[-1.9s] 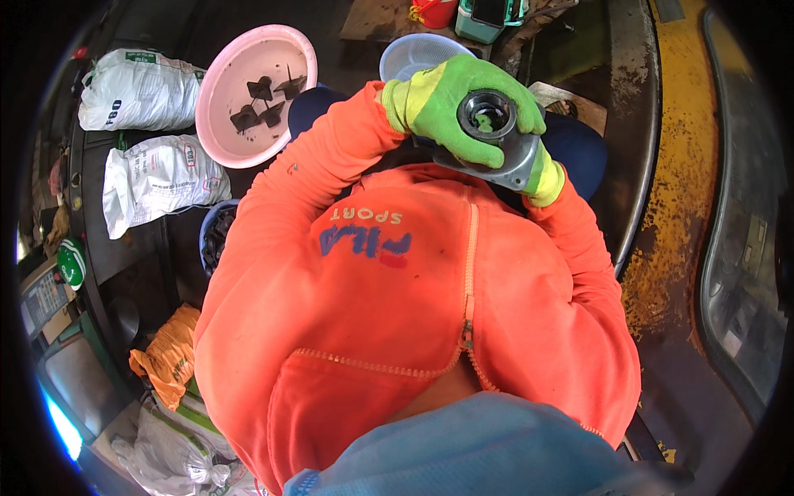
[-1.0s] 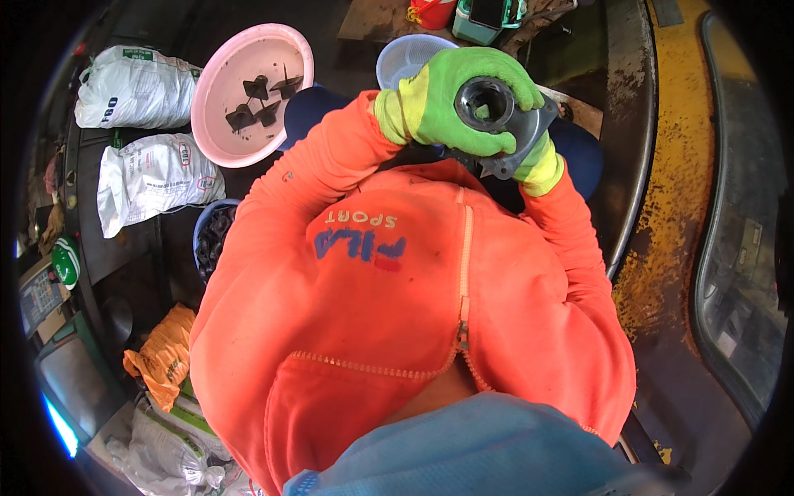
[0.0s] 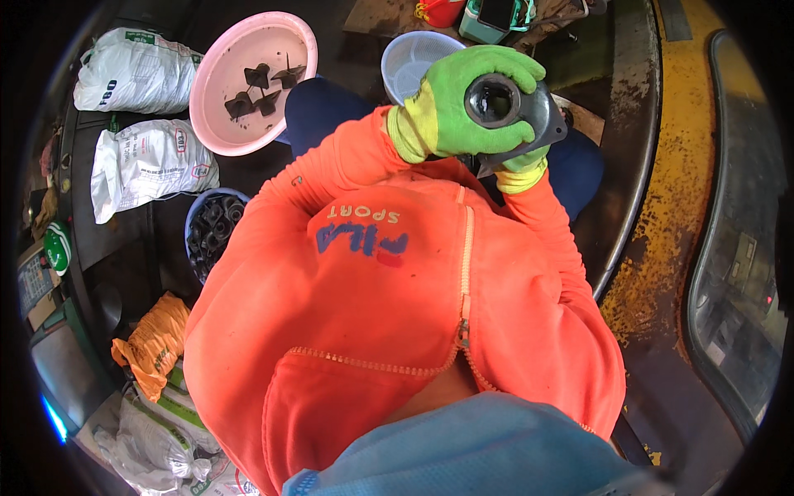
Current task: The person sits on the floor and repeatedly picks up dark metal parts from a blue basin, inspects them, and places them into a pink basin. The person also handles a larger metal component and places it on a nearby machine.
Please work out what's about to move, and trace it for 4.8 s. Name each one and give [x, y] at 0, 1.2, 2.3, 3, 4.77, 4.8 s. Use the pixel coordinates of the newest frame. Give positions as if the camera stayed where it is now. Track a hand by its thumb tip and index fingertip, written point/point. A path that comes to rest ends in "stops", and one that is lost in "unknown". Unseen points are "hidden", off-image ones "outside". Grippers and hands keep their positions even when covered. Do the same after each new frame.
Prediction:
black horn-shaped part with square flange: [509, 112] [517, 109] [512, 89] [492, 142] [437, 55] [442, 58]
left hand: [521, 135]/[528, 90] [529, 136]/[538, 93] [510, 123]/[521, 63] [485, 187]/[525, 153] [473, 78]/[467, 44] [473, 78]/[468, 46]
right hand: [466, 114]/[483, 73] [526, 95]/[503, 70] [480, 105]/[486, 69] [450, 184]/[452, 122] [547, 108]/[516, 105] [547, 106]/[514, 105]

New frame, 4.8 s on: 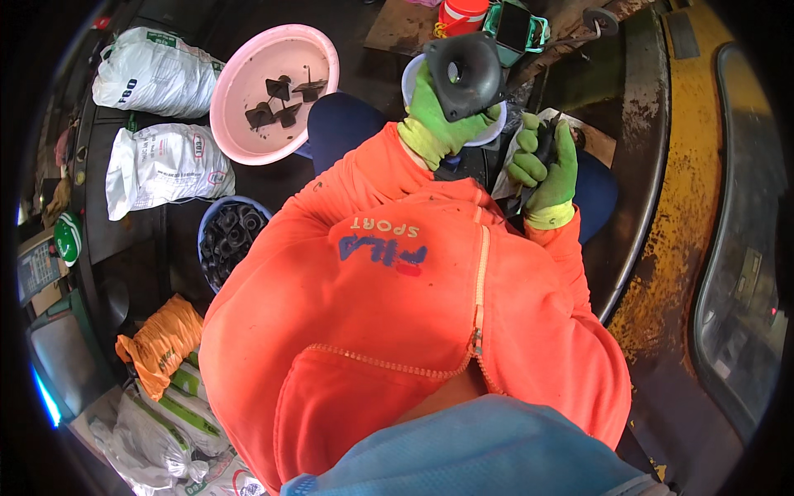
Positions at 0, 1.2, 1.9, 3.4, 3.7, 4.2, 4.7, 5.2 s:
black horn-shaped part with square flange: [463, 74] [524, 112] [515, 129] [514, 156] [507, 164] [533, 110] [523, 128] [489, 92]
small black-handled trimming knife: [546, 143] hidden hidden hidden hidden hidden hidden [504, 162]
left hand: [492, 95]/[488, 63] [540, 135]/[534, 83] [526, 159]/[546, 116] [512, 171]/[540, 145] [499, 186]/[532, 164] [519, 137]/[554, 76] [528, 157]/[549, 116] [488, 118]/[537, 98]
right hand: [561, 123]/[530, 121] [494, 118]/[508, 89] [479, 154]/[487, 102] [485, 178]/[481, 124] [485, 185]/[476, 130] [489, 120]/[499, 82] [476, 144]/[486, 101] [509, 108]/[471, 130]

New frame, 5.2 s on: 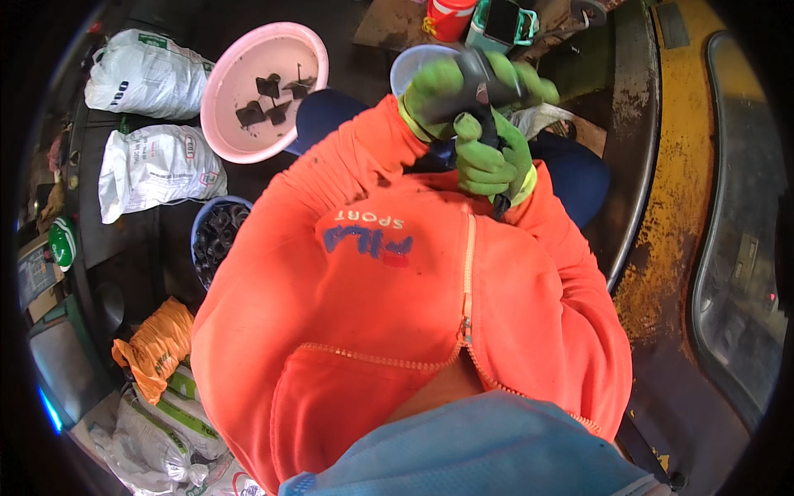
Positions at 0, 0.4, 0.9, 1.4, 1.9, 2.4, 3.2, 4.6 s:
black horn-shaped part with square flange: [475, 84] [497, 90] [439, 86] [441, 83] [454, 65] [458, 80] [432, 84] [429, 77]
small black-handled trimming knife: [493, 155] [549, 91] [506, 102] [490, 95] [483, 100] [501, 110] [505, 67] [475, 106]
left hand: [475, 110]/[524, 90] [488, 103]/[479, 33] [420, 44]/[464, 50] [424, 51]/[466, 41] [460, 90]/[460, 11] [458, 113]/[461, 37] [417, 61]/[457, 47] [430, 106]/[449, 11]
right hand: [497, 101]/[458, 123] [536, 88]/[518, 77] [516, 102]/[508, 83] [490, 106]/[487, 84] [483, 104]/[466, 98] [498, 90]/[464, 101] [490, 81]/[482, 61] [468, 124]/[459, 106]

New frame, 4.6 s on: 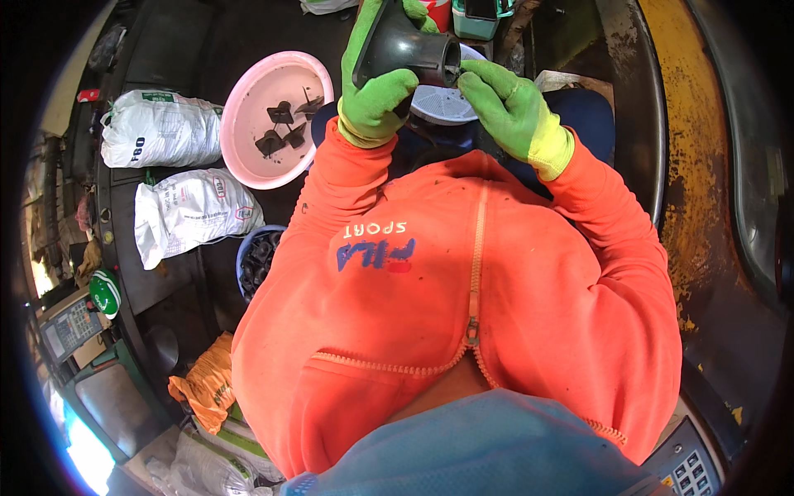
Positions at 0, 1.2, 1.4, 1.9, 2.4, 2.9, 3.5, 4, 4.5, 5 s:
black horn-shaped part with square flange: [404, 52] [311, 158] [302, 180] [310, 157] [297, 155] [258, 167] [309, 293] [275, 317] [268, 317] [273, 308]
small black-handled trimming knife: [462, 72] [544, 90] [556, 46] outside hidden hidden hidden hidden hidden hidden
left hand: [411, 76]/outside [322, 161]/[303, 155] [315, 180]/[302, 185] [300, 165]/[305, 154] [295, 160]/[296, 154] [269, 172]/[280, 168] [313, 296]/[326, 288] [287, 313]/[289, 308] [275, 315]/[278, 313] [292, 312]/[295, 309]
right hand: [460, 90]/[448, 77] [544, 76]/[536, 79] [551, 48]/[549, 41] outside [551, 110]/[558, 112] [469, 96]/[479, 100] [388, 82]/[400, 84] [279, 163]/[290, 162] [280, 212]/[287, 209] [309, 178]/[312, 174]

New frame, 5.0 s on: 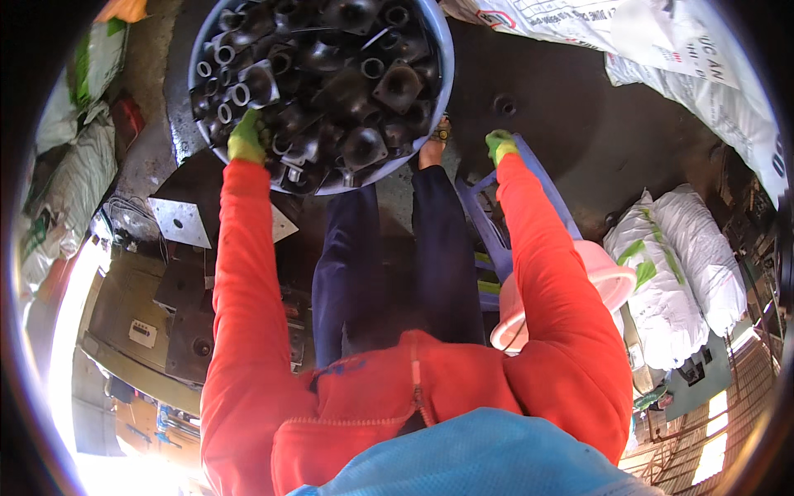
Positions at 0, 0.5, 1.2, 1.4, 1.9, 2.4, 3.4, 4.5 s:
black horn-shaped part with square flange: [505, 105] [502, 104] [354, 50] [311, 87] hidden hidden hidden hidden
green work glove with yellow cuff: hidden hidden hidden hidden outside outside outside [533, 484]
left hand: [251, 109]/[258, 116] [285, 234]/[289, 235] [312, 244]/[322, 233] [260, 279]/[318, 235] outside outside outside outside
right hand: [484, 138]/[486, 138] [497, 107]/[502, 111] [376, 70]/[391, 47] [361, 215]/[365, 167] outside [561, 492]/[559, 485] outside/[551, 494] [552, 484]/[557, 476]

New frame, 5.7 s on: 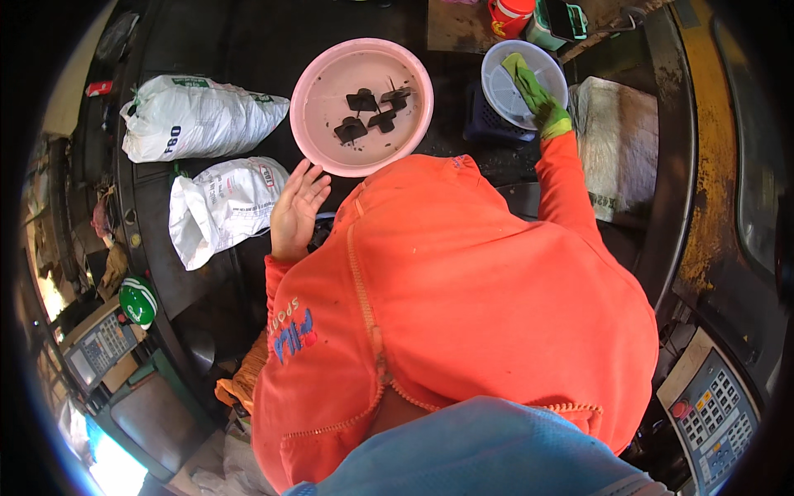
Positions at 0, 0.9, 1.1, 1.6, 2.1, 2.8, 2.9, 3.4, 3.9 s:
open white woven sack of parts: [226, 206] [226, 206] [226, 206] [226, 206] [226, 206] [226, 206] [226, 206] [223, 214] [237, 189]
green work glove with yellow cuff: [551, 117] [346, 150] [278, 144] [519, 69] [502, 88] hidden hidden hidden hidden
left hand: [296, 175]/[310, 159] [295, 136]/[300, 141] [266, 127]/[282, 127] [333, 159]/[333, 158] [390, 283]/[392, 282] [373, 309]/[378, 304] [340, 306]/[345, 301] [221, 238]/[240, 253] [235, 234]/[238, 236]
right hand: [543, 90]/[537, 90] [370, 155]/[351, 149] [400, 130]/[398, 76] [527, 81]/[548, 55] [414, 166]/[406, 162] [263, 158]/[258, 156] [235, 152]/[233, 150] [199, 201]/[186, 187] [216, 152]/[218, 149]

